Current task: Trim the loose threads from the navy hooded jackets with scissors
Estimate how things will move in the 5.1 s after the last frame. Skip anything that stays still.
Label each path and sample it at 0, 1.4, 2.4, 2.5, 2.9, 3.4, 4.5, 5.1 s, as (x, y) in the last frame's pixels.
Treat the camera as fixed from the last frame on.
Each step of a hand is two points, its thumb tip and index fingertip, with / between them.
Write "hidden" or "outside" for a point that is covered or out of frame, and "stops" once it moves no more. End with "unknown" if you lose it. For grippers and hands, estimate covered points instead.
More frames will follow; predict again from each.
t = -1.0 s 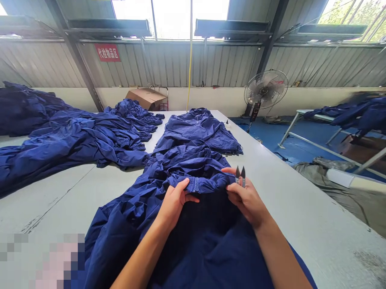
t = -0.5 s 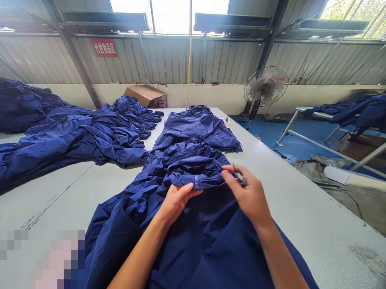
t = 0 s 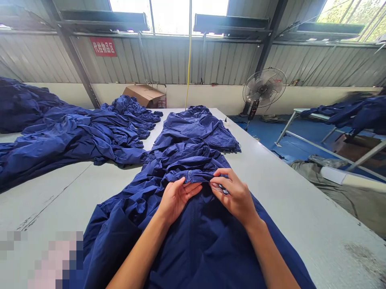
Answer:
small black thread snips: (221, 189) (221, 180) (220, 179) (219, 178) (222, 186) (217, 186) (291, 178) (255, 172)
left hand: (188, 177)/(191, 178) (201, 184)/(197, 182) (200, 184)/(194, 181) (200, 184)/(195, 181) (205, 186)/(201, 180) (204, 188)/(198, 181) (203, 186)/(196, 180) (190, 178)/(195, 182)
right hand: (214, 184)/(210, 183) (211, 175)/(210, 182) (211, 173)/(209, 180) (210, 174)/(209, 180) (206, 180)/(204, 180) (208, 180)/(207, 184) (279, 163)/(281, 177) (235, 168)/(235, 167)

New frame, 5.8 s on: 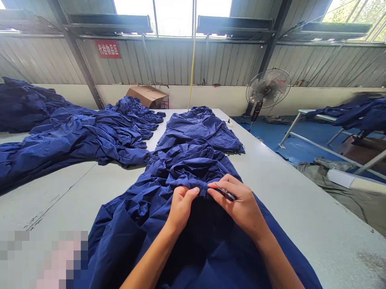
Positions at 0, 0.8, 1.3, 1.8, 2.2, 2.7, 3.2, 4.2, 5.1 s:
small black thread snips: (226, 193) (220, 186) (226, 184) (225, 190) (238, 186) (226, 190) (227, 190) (226, 191) (224, 194)
left hand: (199, 187)/(200, 196) (202, 189)/(203, 201) (198, 186)/(201, 194) (199, 187)/(201, 196) (200, 186)/(205, 188) (203, 187)/(207, 191) (205, 190)/(206, 193) (206, 190)/(208, 194) (208, 193)/(211, 196)
right hand: (211, 189)/(207, 188) (211, 187)/(209, 192) (214, 184)/(211, 186) (211, 183)/(212, 190) (224, 182)/(220, 179) (220, 192)/(216, 185) (220, 191)/(216, 187) (220, 192)/(215, 190) (214, 191)/(210, 189)

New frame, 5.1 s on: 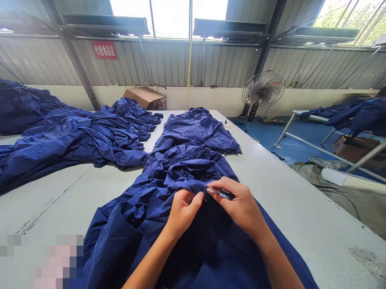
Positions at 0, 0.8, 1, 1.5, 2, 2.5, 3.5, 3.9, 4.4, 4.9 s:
small black thread snips: (220, 193) (292, 186) (258, 173) (224, 192) (217, 195) (214, 196) stops
left hand: (204, 193)/(207, 196) (200, 189)/(204, 197) (200, 189)/(205, 194) (198, 190)/(206, 191) (194, 193)/(203, 189) (194, 195)/(205, 193) (193, 194)/(200, 196) (193, 194)/(201, 195) (194, 197)/(203, 198) (193, 198)/(202, 199)
right hand: (210, 190)/(207, 189) (290, 167)/(291, 174) (260, 165)/(247, 159) (217, 194)/(212, 188) (213, 200)/(206, 189) (214, 200)/(207, 191) (214, 198)/(208, 192) (215, 198)/(209, 191) (214, 200)/(209, 192) (214, 201)/(210, 194)

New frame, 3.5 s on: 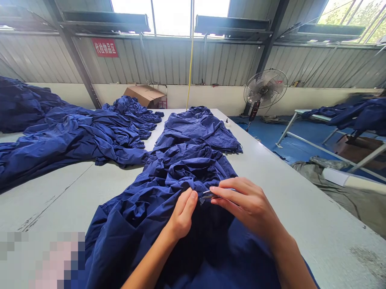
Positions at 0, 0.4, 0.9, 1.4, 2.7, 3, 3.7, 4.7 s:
small black thread snips: (214, 195) (214, 193) (214, 194) (214, 196) (213, 197) (213, 197) (214, 198) (243, 181)
left hand: (194, 193)/(201, 195) (194, 193)/(202, 194) (195, 196)/(205, 197) (194, 197)/(203, 198) (199, 198)/(203, 206) (201, 198)/(204, 207) (199, 197)/(204, 208) (196, 192)/(202, 190)
right hand: (216, 198)/(210, 191) (216, 197)/(211, 190) (216, 199)/(211, 191) (216, 200)/(211, 193) (216, 200)/(210, 194) (215, 200)/(208, 194) (215, 200)/(210, 197) (226, 179)/(224, 172)

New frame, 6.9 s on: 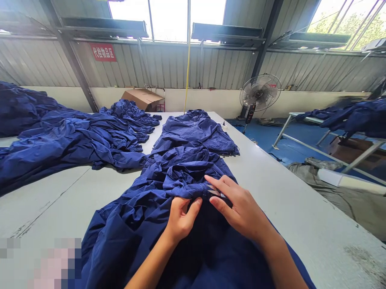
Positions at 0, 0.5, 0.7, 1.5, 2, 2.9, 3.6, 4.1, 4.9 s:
small black thread snips: (218, 192) (213, 191) (212, 190) (213, 193) (212, 195) (210, 193) (207, 191) stops
left hand: (202, 197)/(209, 193) (202, 197)/(209, 193) (200, 196)/(208, 191) (202, 197)/(209, 193) (201, 199)/(208, 192) (199, 195)/(208, 192) (195, 192)/(203, 192) (195, 194)/(203, 199) (195, 194)/(203, 198)
right hand: (210, 196)/(203, 178) (208, 194)/(203, 182) (208, 194)/(203, 179) (210, 197)/(202, 187) (210, 198)/(202, 188) (208, 197)/(202, 183) (205, 194)/(199, 185) (205, 195)/(198, 186) (203, 196)/(198, 189)

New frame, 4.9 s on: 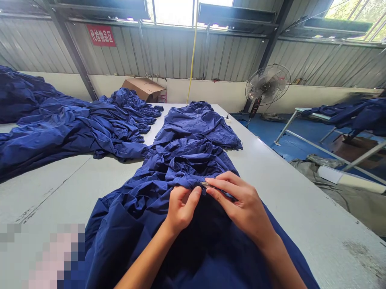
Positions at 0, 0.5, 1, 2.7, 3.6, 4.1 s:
small black thread snips: (212, 186) (213, 184) (226, 187) (237, 181) (266, 250) outside
navy hooded jacket: (198, 222) (198, 221) (197, 222) (197, 222) outside outside
left hand: (201, 187)/(209, 190) (199, 186)/(205, 192) (204, 191)/(210, 189) (207, 200)/(211, 194) outside outside/(181, 287)
right hand: (209, 189)/(203, 181) (210, 185)/(204, 179) (208, 187)/(209, 177) (227, 180)/(228, 170) unknown

